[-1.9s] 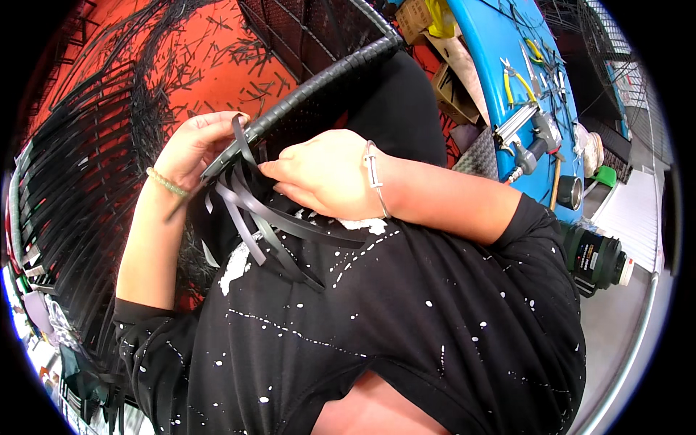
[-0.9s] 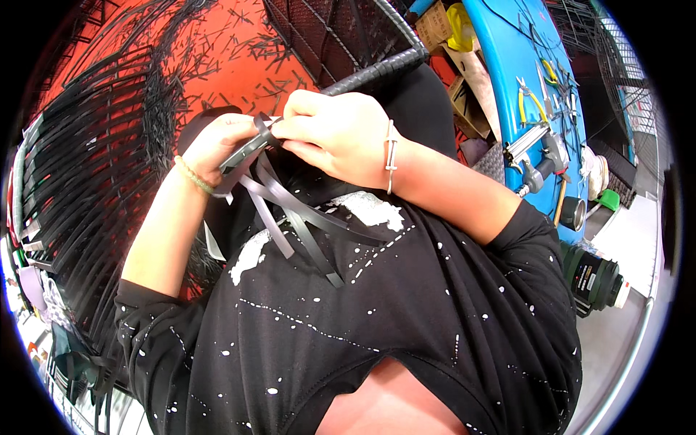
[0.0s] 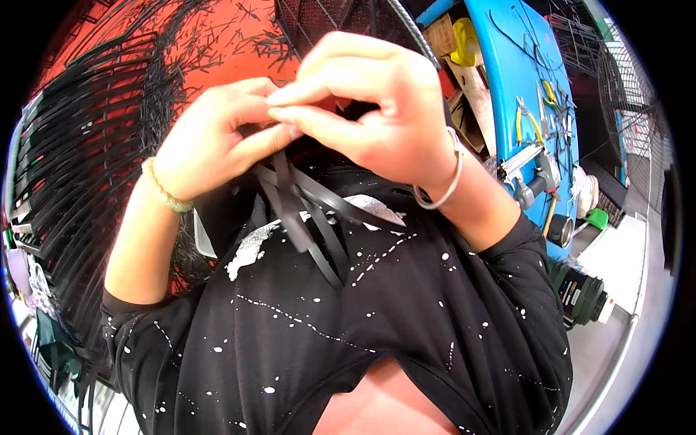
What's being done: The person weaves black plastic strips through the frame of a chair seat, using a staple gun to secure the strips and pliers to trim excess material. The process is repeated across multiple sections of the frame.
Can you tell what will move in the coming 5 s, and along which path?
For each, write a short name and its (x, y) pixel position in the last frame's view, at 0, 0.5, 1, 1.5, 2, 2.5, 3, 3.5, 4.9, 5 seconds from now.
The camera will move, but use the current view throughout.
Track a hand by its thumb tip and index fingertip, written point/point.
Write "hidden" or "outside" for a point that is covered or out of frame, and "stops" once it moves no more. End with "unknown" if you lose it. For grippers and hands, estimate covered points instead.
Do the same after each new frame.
black woven chair seat frame: (353, 103) (365, 64) (358, 62) (358, 65) (360, 61) (340, 61) (337, 63) (340, 63) (334, 78) (332, 78)
black plastic strip: (268, 110) (259, 95) (251, 94) (224, 117) (246, 93) (261, 96) (261, 112) (259, 114) hidden hidden
left hand: (294, 130)/(289, 118) (265, 85)/(274, 101) (262, 98)/(253, 123) (233, 110)/(237, 131) (258, 93)/(251, 117) (268, 84)/(267, 110) (263, 101)/(259, 127) (264, 105)/(257, 130) (268, 110)/(262, 132) (272, 111)/(264, 134)
right hand: (291, 110)/(293, 99) (295, 136)/(317, 104) (288, 139)/(308, 107) (285, 143)/(304, 112) (282, 140)/(295, 114) (276, 140)/(291, 122) (283, 138)/(288, 118) (279, 142)/(290, 125) (548, 173)/(538, 173) (549, 169)/(541, 170)

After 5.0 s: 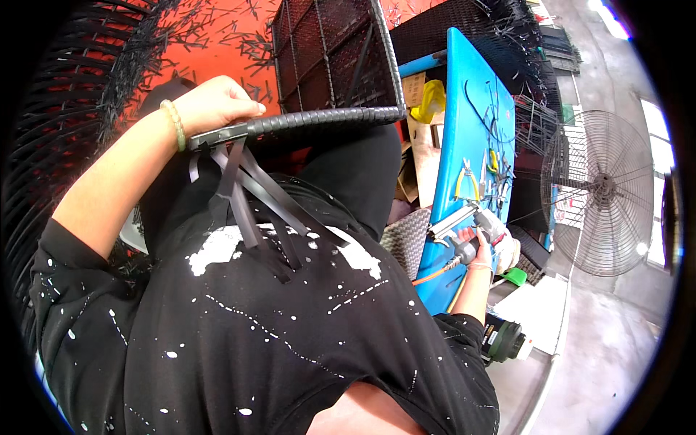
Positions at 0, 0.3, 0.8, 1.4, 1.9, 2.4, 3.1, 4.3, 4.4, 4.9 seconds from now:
black woven chair seat frame: (326, 100) (325, 108) (343, 99) (338, 96) (338, 96) (335, 88) (330, 103) (239, 88) (217, 91) (271, 106)
black plastic strip: hidden hidden hidden hidden hidden (285, 93) (215, 88) (117, 126) (95, 131) (149, 87)
gray pneumatic staple gun: (470, 228) (491, 204) (431, 157) (405, 151) (397, 149) (441, 139) (458, 225) (470, 211) stops
yellow-handled cutting pliers: (467, 178) (467, 178) (467, 178) (467, 178) (467, 178) (467, 178) (467, 178) (467, 178) (402, 158) (384, 154)
left hand: (260, 110)/(243, 131) (276, 115)/(250, 136) (299, 123)/(283, 139) (305, 128)/(293, 141) (302, 128)/(290, 143) (298, 99)/(278, 124) (216, 116)/(219, 99) (130, 139)/(131, 118) (110, 151)/(104, 126) (155, 143)/(162, 121)
right hand: (479, 226)/(471, 227) (492, 211)/(487, 201) (457, 216)/(444, 192) (449, 204)/(432, 185) (446, 201)/(425, 184) (434, 197)/(440, 176) (467, 227)/(459, 220) (347, 178)/(347, 176) (343, 183)/(347, 172) (332, 179)/(337, 179)

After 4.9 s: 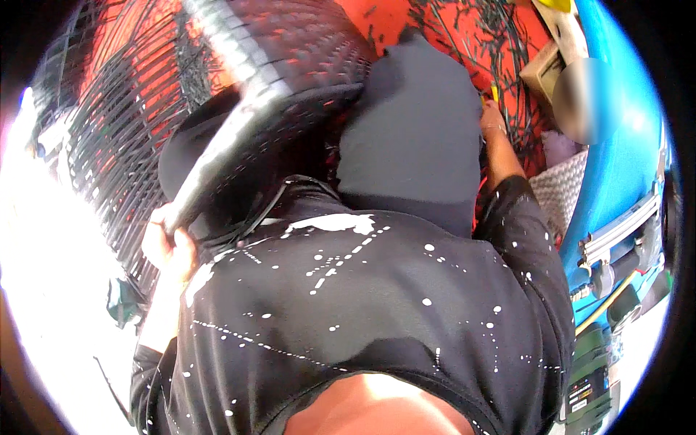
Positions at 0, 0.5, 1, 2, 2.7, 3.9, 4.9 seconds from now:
black woven chair seat frame: (277, 98) (225, 108) (107, 222) (198, 98) (223, 59) (256, 72) (256, 72)
black plastic strip: (147, 191) (150, 148) (106, 212) (106, 212) (136, 145) (123, 118) hidden
yellow-handled cutting pliers: (492, 98) (549, 19) (119, 300) (159, 150) (188, 123) (118, 50) (652, 165)
left hand: (173, 227)/(169, 208) (189, 168)/(163, 155) (150, 291)/(149, 200) (130, 171)/(137, 154) (182, 119)/(190, 103) (143, 99)/(155, 84) (181, 164)/(191, 139)
right hand: (474, 108)/(482, 106) (526, 19)/(537, 10) (202, 408)/(172, 339) (238, 132)/(212, 63) (240, 114)/(238, 40) outside unknown

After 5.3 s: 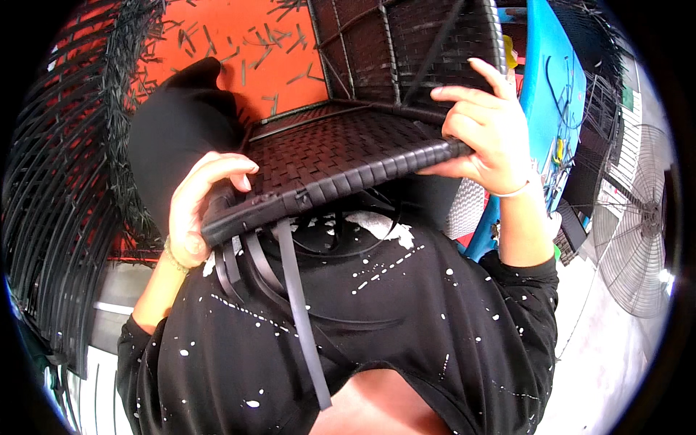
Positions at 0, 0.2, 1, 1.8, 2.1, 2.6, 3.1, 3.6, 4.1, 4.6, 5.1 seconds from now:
black woven chair seat frame: (370, 128) (368, 124) (321, 143) (395, 181) (395, 181) (395, 181) (352, 126) (347, 121) (348, 117) (376, 147) (372, 134)
flat metal weaving tool: hidden hidden (581, 213) (545, 155) (597, 162) (338, 110) (235, 94) (239, 97) (232, 76) (212, 69) (212, 57)
left hand: (186, 244)/(245, 165) (170, 213)/(234, 143) (137, 24)/(164, 12) (106, 136)/(114, 124) (98, 170)/(130, 169) (305, 104)/(350, 88) (246, 87)/(274, 69) (252, 76)/(279, 61) (251, 71)/(256, 55) (235, 63)/(233, 48) (240, 56)/(234, 41)
right hand: (425, 177)/(446, 130) (404, 158)/(441, 129) (399, 163)/(410, 133) (547, 159)/(549, 163) (585, 163)/(586, 169) (370, 187)/(359, 160) (318, 130)/(319, 38) (318, 133)/(316, 31) (325, 126)/(319, 35) (298, 68)/(315, 19) outside

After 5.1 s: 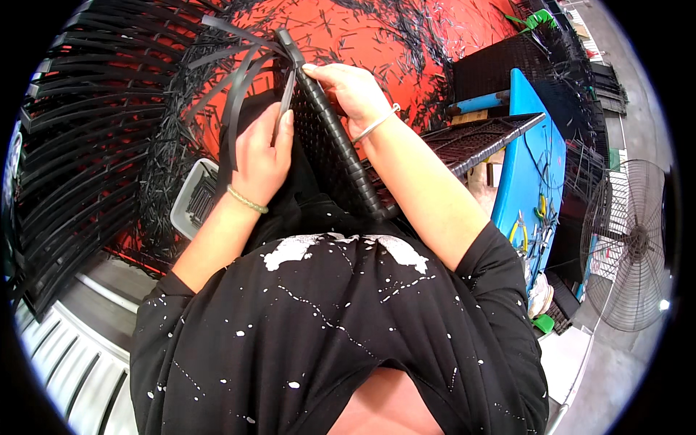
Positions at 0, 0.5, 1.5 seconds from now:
left hand: (290, 114)/(287, 104) (293, 107)/(298, 109) (294, 135)/(284, 128)
right hand: (307, 67)/(303, 75) (306, 67)/(302, 76) (313, 87)/(305, 66)

